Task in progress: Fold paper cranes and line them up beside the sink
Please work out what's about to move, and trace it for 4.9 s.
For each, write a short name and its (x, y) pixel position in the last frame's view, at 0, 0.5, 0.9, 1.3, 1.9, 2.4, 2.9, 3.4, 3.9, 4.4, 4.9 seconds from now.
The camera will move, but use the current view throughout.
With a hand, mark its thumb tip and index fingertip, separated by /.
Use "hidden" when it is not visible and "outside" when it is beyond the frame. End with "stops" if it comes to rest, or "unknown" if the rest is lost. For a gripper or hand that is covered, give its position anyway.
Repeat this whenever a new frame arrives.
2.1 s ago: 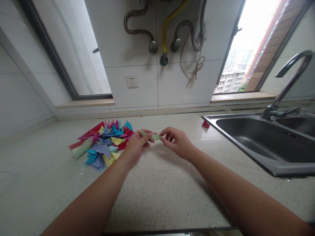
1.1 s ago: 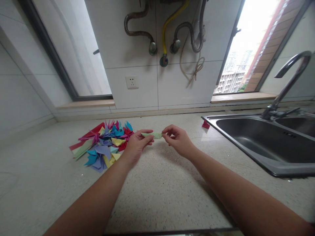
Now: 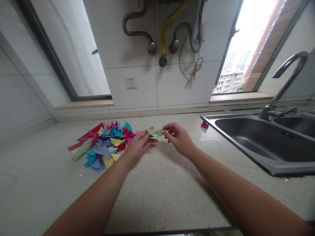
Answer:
light green paper crane: (155, 132) (156, 135) (156, 134) (155, 134) (190, 115) (211, 119) (206, 121) (206, 121) (201, 125) stops
left hand: (150, 134)/(154, 129) (152, 136)/(155, 135) (152, 134)/(154, 131) (151, 134)/(152, 131) (155, 140)/(155, 137) (157, 144)/(159, 142) (158, 145)/(160, 145) stops
right hand: (164, 133)/(164, 129) (163, 133)/(164, 130) (164, 133)/(165, 130) (164, 134)/(163, 132) (198, 116)/(196, 115) (217, 122)/(217, 121) (212, 122)/(212, 122) (212, 123)/(211, 122) (206, 126)/(207, 126) (204, 126)/(204, 126) (209, 126)/(209, 126)

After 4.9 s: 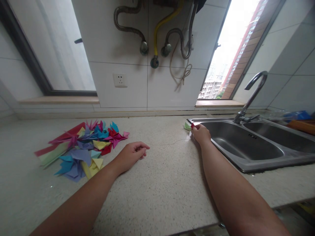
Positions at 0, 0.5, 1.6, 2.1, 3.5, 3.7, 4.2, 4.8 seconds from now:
left hand: (147, 149)/(150, 149) (147, 150)/(149, 150) (147, 152)/(150, 152) (147, 152)/(150, 153) (146, 154)/(148, 156) (146, 154)/(149, 155) stops
right hand: (195, 129)/(194, 128) (190, 133)/(190, 131) (186, 132)/(186, 129) (189, 132)/(193, 131) (149, 150)/(150, 151) (150, 151)/(151, 153) stops

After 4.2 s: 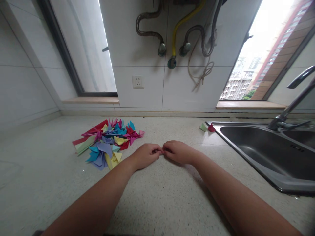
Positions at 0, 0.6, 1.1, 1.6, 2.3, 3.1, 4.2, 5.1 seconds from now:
red paper crane: (130, 132) (130, 132) (130, 132) (132, 129) (135, 125) (154, 140) (161, 138) (162, 136)
left hand: (161, 154)/(165, 154) (161, 154)/(165, 154) (150, 140)/(154, 138) (136, 140)/(139, 130) (133, 127)/(134, 121) (151, 134)/(153, 132) (155, 139)/(153, 135) (156, 140)/(152, 138)
right hand: (165, 153)/(166, 153) (165, 153)/(166, 153) (166, 153)/(165, 153) (166, 153)/(165, 154) (166, 153)/(165, 154) (164, 137)/(161, 139) (163, 138)/(163, 133) (168, 136)/(168, 134)

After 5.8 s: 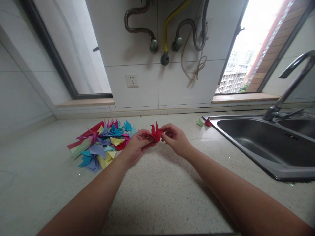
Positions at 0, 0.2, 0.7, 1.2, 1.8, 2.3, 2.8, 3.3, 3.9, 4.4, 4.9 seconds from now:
red paper crane: (157, 134) (154, 132) (151, 129) (147, 126) (153, 129) (155, 135) (156, 135) (157, 133) (155, 132) stops
left hand: (153, 139)/(150, 135) (151, 138)/(149, 134) (149, 135)/(146, 133) (146, 133)/(142, 130) (151, 136)/(148, 134) (153, 139)/(149, 135) (153, 140)/(150, 134) (157, 143)/(154, 130) (154, 137)/(150, 134) (152, 134)/(151, 130) (151, 135)/(151, 131)
right hand: (160, 135)/(160, 131) (162, 133)/(160, 128) (158, 138)/(159, 132) (158, 140)/(159, 136) (163, 131)/(161, 129) (157, 141)/(156, 132) (157, 144)/(155, 130) (158, 141)/(158, 133) (157, 139)/(157, 133) (159, 135)/(159, 131) (160, 138)/(157, 130)

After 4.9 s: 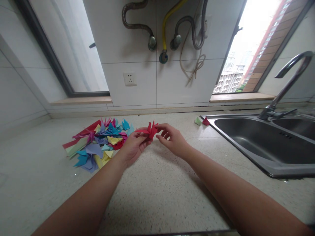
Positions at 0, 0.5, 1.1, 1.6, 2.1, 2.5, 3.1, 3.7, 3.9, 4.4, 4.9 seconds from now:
red paper crane: (151, 132) (150, 132) (152, 132) (156, 133) (153, 132) (153, 134) (155, 137) (155, 137) (155, 137) (157, 140) (157, 145)
left hand: (149, 133)/(149, 130) (150, 135)/(149, 127) (152, 136)/(150, 126) (156, 140)/(154, 130) (152, 137)/(152, 134) (151, 138)/(151, 134) (152, 142)/(155, 137) (152, 141)/(155, 136) (152, 140)/(155, 135) (153, 142)/(156, 140) (152, 144)/(157, 143)
right hand: (158, 137)/(155, 128) (157, 138)/(158, 138) (153, 144)/(157, 129) (159, 134)/(162, 126) (165, 127)/(161, 126) (161, 135)/(159, 129) (158, 140)/(154, 132) (160, 138)/(156, 128) (161, 139)/(156, 129) (159, 136)/(156, 128) (158, 138)/(159, 142)

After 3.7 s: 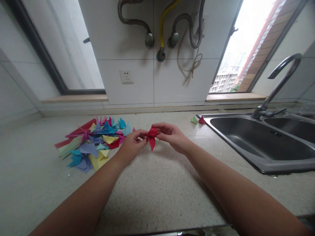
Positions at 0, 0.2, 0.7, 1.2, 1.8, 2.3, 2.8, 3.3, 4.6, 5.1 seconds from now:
red paper crane: (152, 136) (151, 136) (154, 139) (154, 144) (155, 144) (155, 138) (151, 138) stops
left hand: (149, 139)/(152, 134) (149, 138)/(152, 133) (150, 141)/(153, 138) (149, 143)/(154, 141) (150, 143)/(155, 141) (151, 138)/(152, 137) (149, 138)/(147, 138) (149, 138)/(146, 139) (147, 133)/(148, 132) (151, 139)/(152, 133)
right hand: (157, 137)/(153, 127) (157, 138)/(152, 127) (156, 134)/(153, 127) (155, 137)/(156, 141) (153, 138)/(156, 140) (153, 136)/(157, 135) (154, 136)/(155, 135) stops

